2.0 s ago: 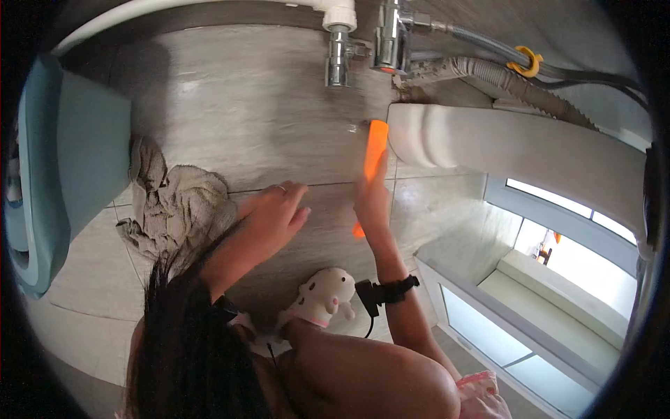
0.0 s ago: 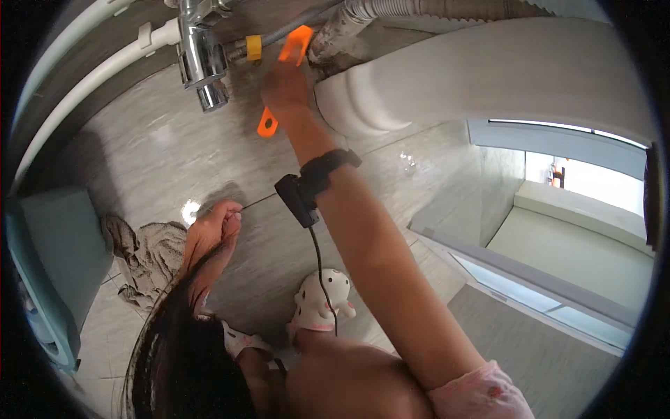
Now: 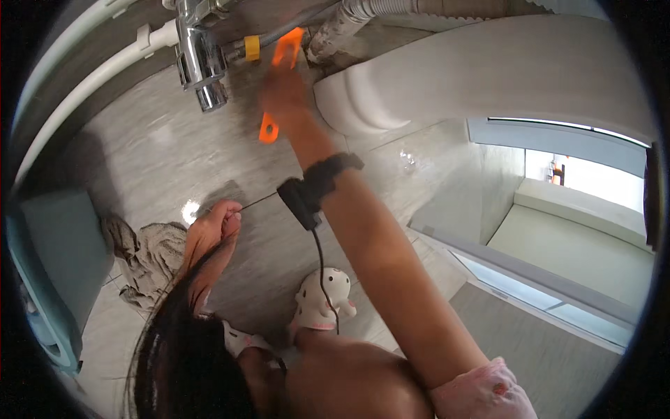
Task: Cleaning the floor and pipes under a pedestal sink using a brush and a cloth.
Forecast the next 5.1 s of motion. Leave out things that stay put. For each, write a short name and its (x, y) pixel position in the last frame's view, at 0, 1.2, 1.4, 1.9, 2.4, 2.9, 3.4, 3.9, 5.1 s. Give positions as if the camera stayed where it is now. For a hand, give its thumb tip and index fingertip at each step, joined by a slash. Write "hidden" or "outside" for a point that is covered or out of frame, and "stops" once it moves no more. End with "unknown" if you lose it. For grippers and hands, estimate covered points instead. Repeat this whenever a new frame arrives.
orange scrub brush: (281, 84) (335, 210) (352, 216) (331, 197) (330, 199) (333, 215) (332, 198) (308, 163) (294, 196)
grey-beige cloth: (152, 260) (155, 191) (163, 142) (198, 132) (206, 96) (246, 67) (218, 98) (121, 208) (207, 75)
left hand: (216, 223)/(216, 218) (183, 164)/(168, 129) (208, 115)/(197, 79) (267, 128)/(279, 95) (260, 73)/(256, 39) (280, 27)/(292, 6) (228, 68)/(229, 42) (128, 188)/(117, 155) (251, 70)/(265, 42)
right hand: (249, 89)/(257, 82) (328, 218)/(339, 184) (340, 225)/(355, 189) (322, 206)/(336, 172) (325, 210)/(340, 175) (326, 229)/(338, 192) (326, 215)/(335, 175) (302, 178)/(311, 134) (295, 216)/(303, 173)

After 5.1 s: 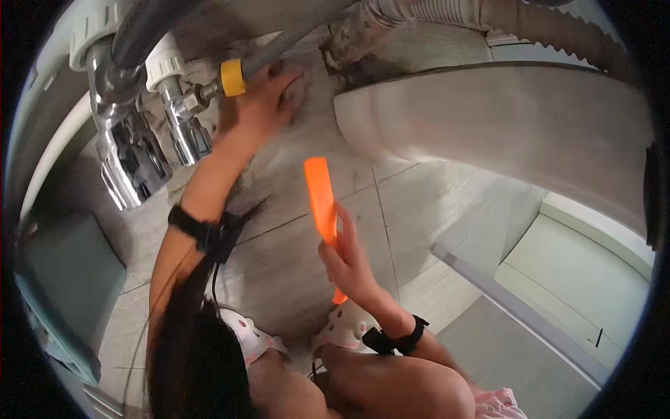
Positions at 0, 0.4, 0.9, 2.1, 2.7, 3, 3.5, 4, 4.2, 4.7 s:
orange scrub brush: (327, 227) (295, 147) (266, 69) (266, 56) (263, 53) (284, 52) (279, 84) (285, 56) (269, 72) (288, 52)
grey-beige cloth: (236, 105) (175, 201) stops
left hand: (285, 95)/(299, 63) (250, 196)/(235, 157) (230, 107)/(227, 87) (201, 100)/(202, 79) (197, 117)/(197, 96) (213, 108)/(214, 86) (236, 99)/(239, 78) (227, 111)/(229, 89) (219, 148)/(221, 124) (245, 117)/(247, 98)
right hand: (326, 246)/(337, 205) (269, 156)/(283, 122) (257, 105)/(288, 70) (232, 93)/(253, 69) (220, 99)/(229, 74) (249, 87)/(261, 65) (245, 117)/(264, 81) (267, 93)/(278, 58) (248, 112)/(254, 89) (267, 105)/(280, 84)

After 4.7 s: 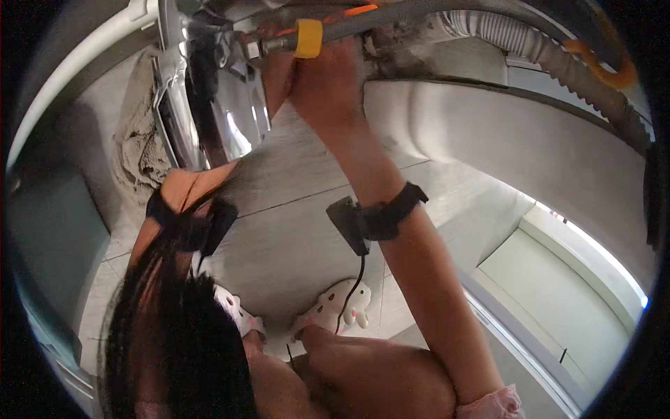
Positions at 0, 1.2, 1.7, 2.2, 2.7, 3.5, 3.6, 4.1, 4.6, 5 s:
orange scrub brush: (320, 25) (310, 60) (300, 39) (293, 112) (349, 175) (360, 207) (359, 209) (342, 221) (374, 211) (351, 214)
grey-beige cloth: (147, 141) (147, 141) (147, 141) (147, 141) (147, 141) (244, 117) (264, 97) (294, 87) (250, 107) (278, 90)
left hand: (259, 84)/(264, 65) (284, 74)/(292, 46) (288, 65)/(282, 53) (254, 170)/(259, 144) (245, 212)/(241, 172) (331, 94)/(351, 62) (336, 74)/(349, 38) (346, 37)/(361, 23) (323, 81)/(332, 52) (349, 44)/(359, 11)
right hand: (289, 75)/(304, 56) (266, 82)/(285, 51) (281, 84)/(293, 54) (276, 152)/(284, 112) (330, 175)/(348, 147) (358, 209)/(364, 183) (354, 211)/(362, 184) (336, 224)/(342, 194) (367, 211)/(373, 186) (353, 214)/(357, 187)

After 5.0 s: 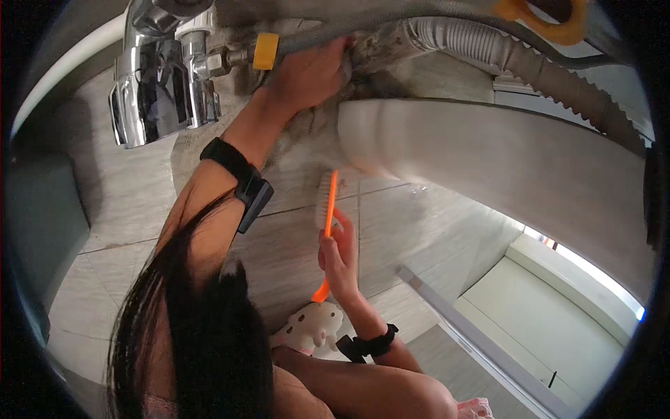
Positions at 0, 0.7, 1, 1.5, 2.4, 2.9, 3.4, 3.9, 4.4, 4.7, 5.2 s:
orange scrub brush: (328, 235) (330, 233) (317, 236) (353, 235) (342, 160) (344, 193) (328, 205) (339, 198) (339, 199) (381, 217) (372, 207)
grey-beige cloth: (267, 110) (273, 94) (272, 85) (263, 117) (192, 168) (185, 178) stops
left hand: (336, 69)/(347, 37) (346, 62)/(357, 28) (349, 51)/(365, 18) (308, 74)/(309, 45) (214, 178)/(227, 135) (189, 197)/(205, 162) (128, 252)/(131, 233) (214, 135)/(220, 132) (177, 287)/(178, 277) (198, 227)/(198, 194) (228, 190)/(226, 149)
right hand: (329, 234)/(336, 209) (327, 236)/(335, 210) (315, 241)/(324, 210) (347, 239)/(362, 211) (336, 179)/(339, 136) (339, 206)/(348, 165) (323, 215)/(339, 182) (326, 203)/(340, 172) (338, 213)/(347, 181) (382, 230)/(391, 203) (369, 220)/(380, 192)

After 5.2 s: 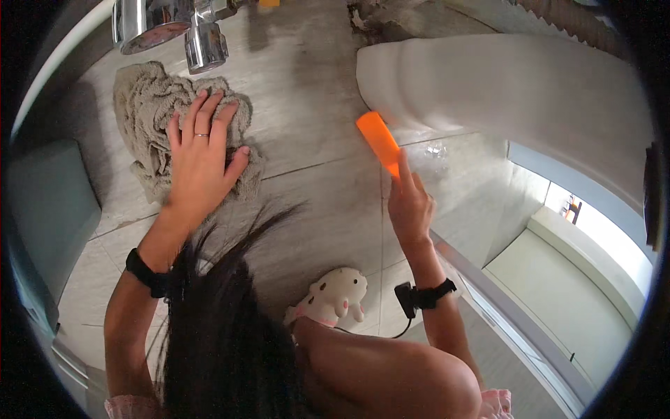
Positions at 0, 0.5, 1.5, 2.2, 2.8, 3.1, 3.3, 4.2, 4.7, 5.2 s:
orange scrub brush: (393, 162) (361, 134) (423, 196) (392, 209) (393, 212) (371, 211) (368, 208) (392, 202) (394, 198) (366, 138)
grey-beige cloth: (183, 134) (183, 134) (211, 145) (259, 86) (250, 108) (266, 83) (266, 85) (264, 95) (262, 108) (225, 98)
left hand: (234, 148)/(230, 103) (231, 140)/(229, 101) (278, 177)/(281, 128) (340, 86)/(337, 42) (327, 125)/(331, 89) (340, 60)/(338, 27) (347, 66)/(351, 37) (340, 102)/(348, 68) (336, 135)/(346, 107) (255, 153)/(272, 110)
right hand: (389, 177)/(401, 146) (363, 160)/(378, 124) (413, 210)/(433, 184) (389, 219)/(404, 194) (386, 222)/(401, 196) (370, 223)/(384, 193) (365, 222)/(378, 191) (389, 214)/(402, 189) (390, 211)/(404, 183) (365, 168)/(369, 130)

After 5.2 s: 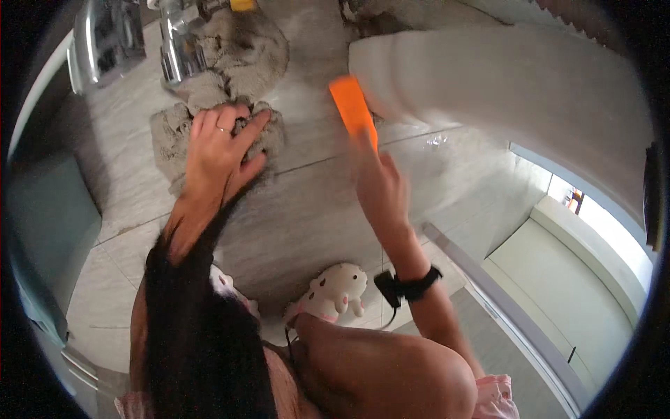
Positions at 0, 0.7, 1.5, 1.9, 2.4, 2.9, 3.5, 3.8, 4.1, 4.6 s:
orange scrub brush: (363, 136) (356, 114) (355, 136) (356, 156) (355, 114) (343, 86) (356, 120) (364, 164) (348, 140) (444, 184)
left hand: (253, 155)/(268, 112) (256, 156)/(270, 115) (266, 155)/(269, 116) (265, 155)/(268, 115) (268, 155)/(271, 114) (264, 157)/(266, 116) (264, 155)/(270, 114) (261, 154)/(266, 116) (253, 151)/(260, 114) (252, 146)/(260, 111)
right hand: (364, 165)/(366, 129) (359, 150)/(361, 112) (345, 151)/(353, 115) (350, 174)/(358, 133) (342, 129)/(357, 85) (333, 116)/(353, 69) (346, 147)/(359, 98) (355, 183)/(366, 143) (341, 172)/(353, 132) (449, 205)/(458, 177)

